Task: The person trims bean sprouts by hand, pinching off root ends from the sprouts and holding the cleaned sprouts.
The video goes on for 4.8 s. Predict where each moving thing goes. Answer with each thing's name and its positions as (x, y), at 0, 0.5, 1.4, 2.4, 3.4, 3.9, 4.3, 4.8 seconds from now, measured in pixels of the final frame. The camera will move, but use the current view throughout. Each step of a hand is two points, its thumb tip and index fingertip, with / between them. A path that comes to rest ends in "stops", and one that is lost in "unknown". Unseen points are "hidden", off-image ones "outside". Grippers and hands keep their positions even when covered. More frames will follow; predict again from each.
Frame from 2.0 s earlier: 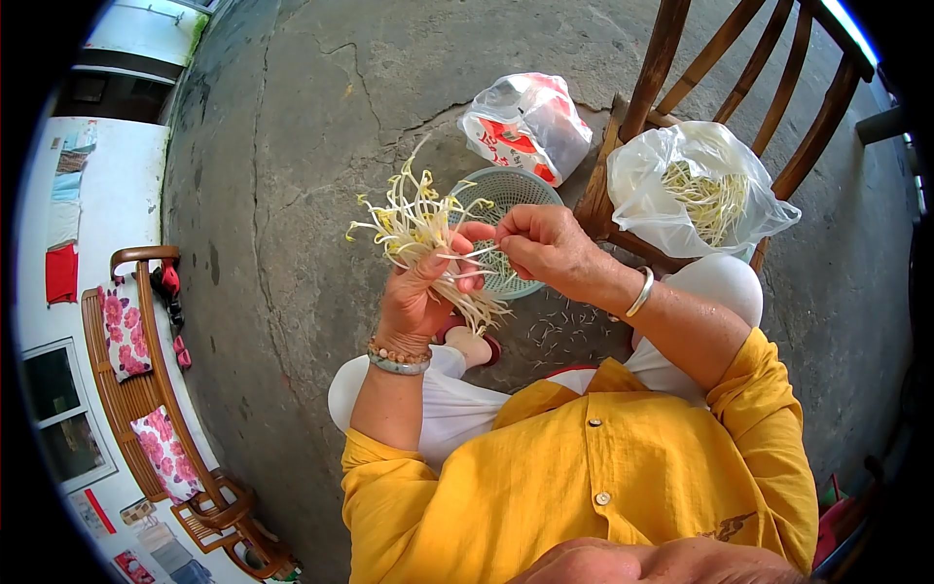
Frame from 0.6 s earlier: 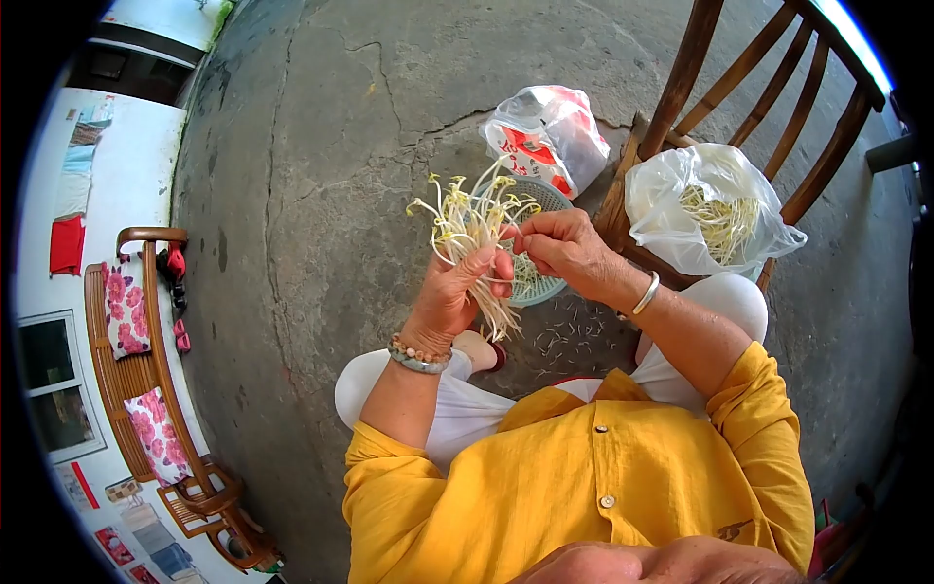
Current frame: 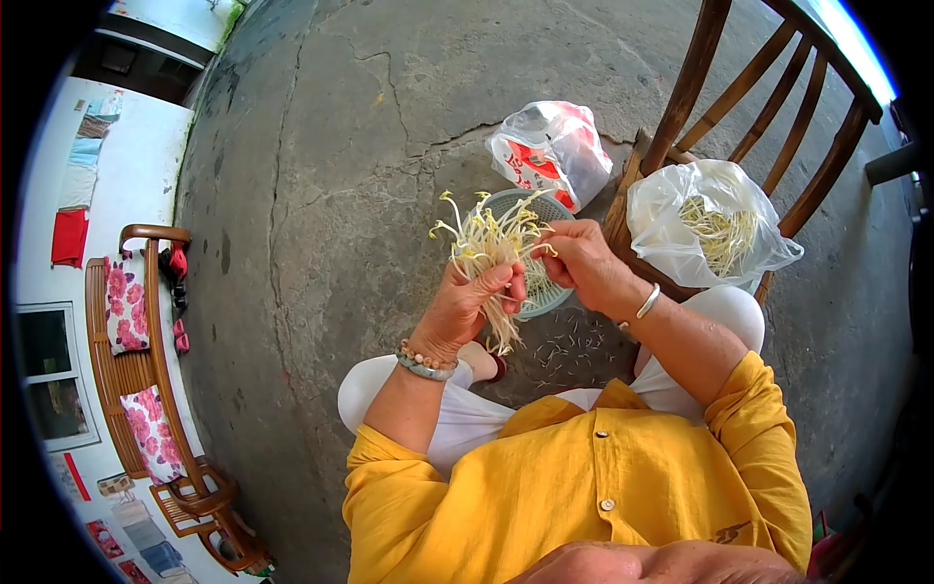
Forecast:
bunch of bean sprouts: (489, 255) (497, 262) (488, 265) (512, 273) (496, 263) stops
left hand: (506, 267)/(518, 265) (513, 274)/(525, 274) (511, 272)/(521, 270) (537, 273)/(540, 286) (512, 257)/(518, 254) (508, 255)/(514, 253) (512, 256)/(517, 260) (513, 261)/(517, 264)
right hand: (543, 247)/(535, 257) (564, 204)/(553, 209) (575, 199)/(564, 203) (522, 270)/(522, 262) (536, 248)/(537, 254) (536, 259)/(534, 257) (534, 268)/(530, 266) (535, 263)/(528, 270)

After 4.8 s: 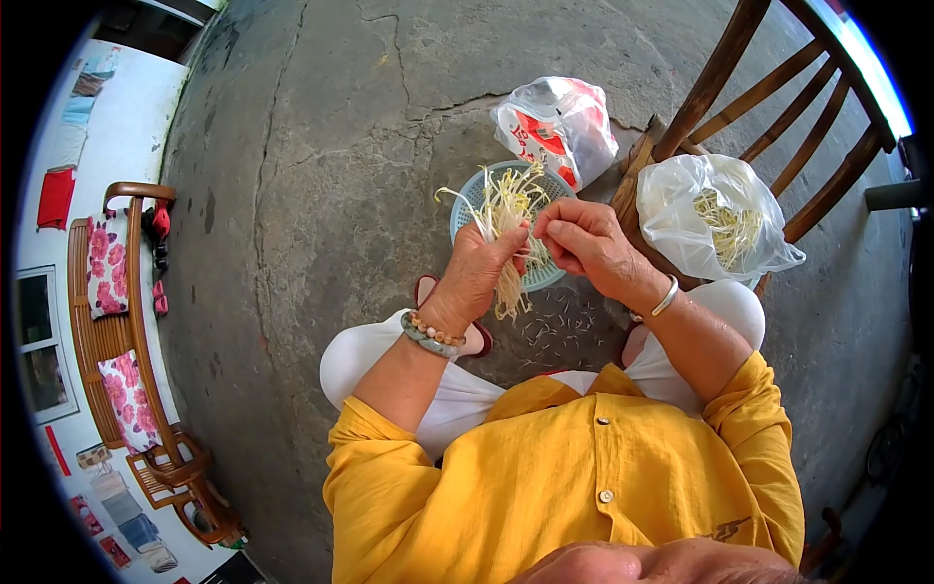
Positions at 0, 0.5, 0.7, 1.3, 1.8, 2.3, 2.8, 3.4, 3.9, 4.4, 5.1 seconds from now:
bunch of bean sprouts: (502, 231) (518, 239) (518, 240) (484, 211) (483, 206) (502, 185) (495, 188) (496, 193) (506, 191) (498, 200) (513, 199)
left hand: (526, 229)/(528, 232) (525, 232)/(543, 229) (528, 235)/(542, 225) (482, 190)/(503, 195) (480, 184)/(494, 180) (519, 186)/(527, 180) (504, 181)/(513, 173) (501, 181)/(513, 173) (516, 188)/(528, 180) (495, 180)/(508, 172) (511, 184)/(528, 174)
right hand: (552, 233)/(543, 239) (553, 226)/(544, 220) (550, 225)/(543, 219) (574, 198)/(558, 201) (559, 228)/(546, 232) (532, 231)/(536, 230) (536, 236)/(540, 239) (557, 222)/(545, 218) (547, 222)/(554, 214) (580, 179)/(574, 177) (564, 191)/(558, 193)

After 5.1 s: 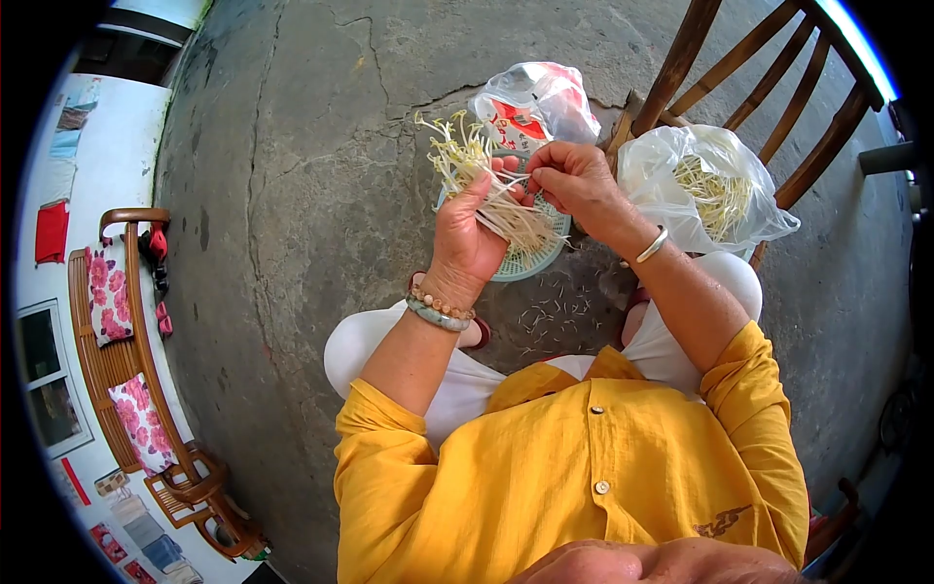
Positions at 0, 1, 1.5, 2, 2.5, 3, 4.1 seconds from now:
left hand: (479, 173)/(497, 161) (462, 172)/(475, 163) (472, 175)/(485, 170) (471, 175)/(482, 169) (486, 179)/(500, 178) (492, 184)/(500, 188) (487, 184)/(495, 188)
right hand: (535, 174)/(530, 176) (528, 196)/(535, 203) (545, 178)/(537, 187) (522, 214)/(525, 213) (530, 194)/(535, 196) (525, 199)/(529, 202) (532, 204)/(534, 201)

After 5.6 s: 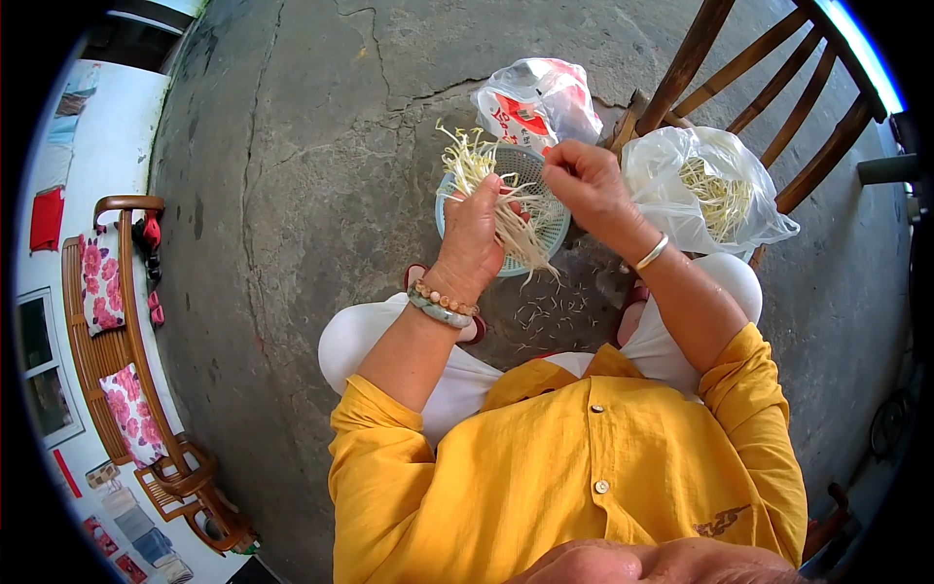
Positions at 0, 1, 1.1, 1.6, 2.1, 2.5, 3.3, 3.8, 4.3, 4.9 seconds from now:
bunch of bean sprouts: (489, 196) (448, 184) (442, 181) (430, 178) (437, 183) (456, 188) (449, 192) (476, 196) (483, 195) (484, 199)
left hand: (496, 178)/(504, 183) (433, 160)/(449, 158) (426, 159)/(441, 156) (401, 158)/(415, 154) (418, 161)/(433, 157) (433, 162)/(448, 160) (428, 163)/(443, 162) (466, 168)/(482, 169) (473, 170)/(489, 172) (481, 171)/(496, 174)
right hand: (549, 170)/(553, 176) (543, 196)/(536, 207) (546, 194)/(540, 205) (540, 204)/(533, 214) (533, 210)/(527, 228) (549, 207)/(549, 220) (550, 235)/(553, 227) (550, 209)/(547, 219) (573, 183)/(565, 194) (544, 213)/(541, 222)

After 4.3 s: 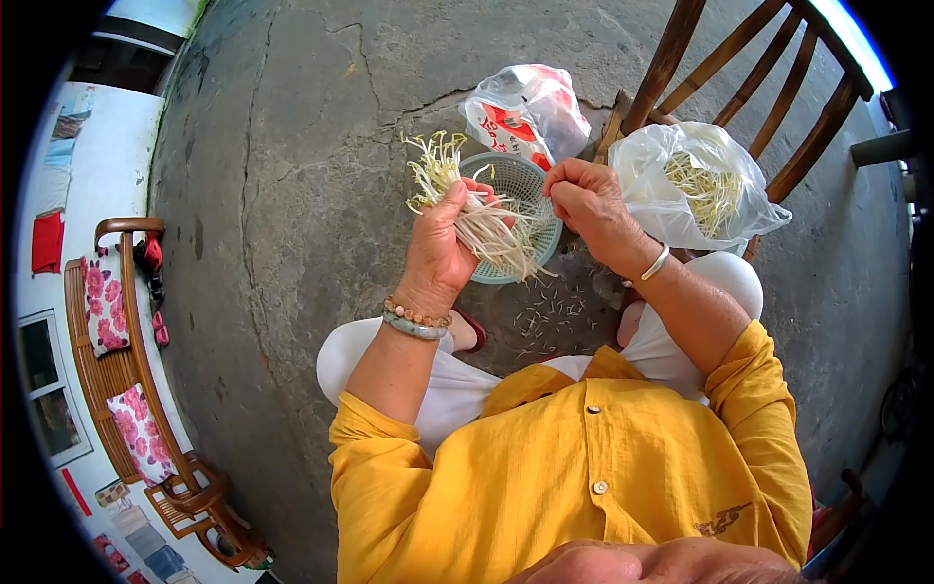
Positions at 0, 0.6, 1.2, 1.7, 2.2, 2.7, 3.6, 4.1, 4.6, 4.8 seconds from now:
bunch of bean sprouts: (467, 206) (468, 210) (477, 217) (456, 209) (457, 208) (450, 206) (439, 200) (466, 196) (473, 194) (480, 199)
left hand: (456, 182)/(472, 182) (463, 183)/(478, 184) (473, 188)/(489, 192) (448, 187)/(461, 187) (444, 184)/(456, 184) (445, 188)/(455, 188) (425, 180)/(433, 178) (441, 176)/(457, 173) (457, 174)/(472, 171) (464, 177)/(478, 174)
right hand: (555, 188)/(547, 199) (526, 220)/(525, 229) (536, 211)/(532, 217) (525, 229)/(518, 234) (540, 213)/(540, 223) (507, 251)/(514, 246) (545, 214)/(538, 216) (509, 224)/(498, 230) (508, 225)/(495, 219) (513, 234)/(502, 237)

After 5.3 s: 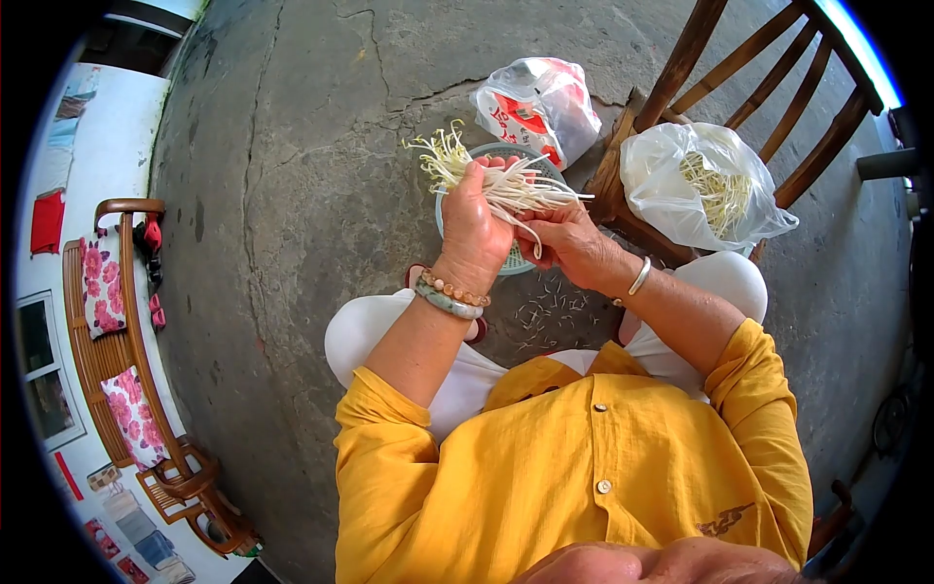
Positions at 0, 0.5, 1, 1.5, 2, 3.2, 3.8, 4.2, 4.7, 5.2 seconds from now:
bunch of bean sprouts: (486, 181) (463, 176) (476, 177) (469, 177) (469, 188) (482, 186) (480, 190) (454, 188) (460, 186) (475, 189)
left hand: (473, 162)/(489, 160) (450, 157)/(461, 156) (480, 166)/(493, 162) (459, 159)/(471, 156) (462, 167)/(476, 165) (493, 178)/(500, 167) (490, 181)/(501, 176) (447, 169)/(457, 167) (445, 162)/(459, 161) (469, 165)/(482, 164)
right hand: (522, 226)/(519, 234) (523, 292)/(516, 304) (523, 222)/(528, 225) (540, 299)/(538, 303) (544, 247)/(544, 237) (525, 218)/(512, 177) (529, 211)/(518, 175) (561, 172)/(559, 143) (570, 169)/(567, 154) (550, 204)/(549, 198)

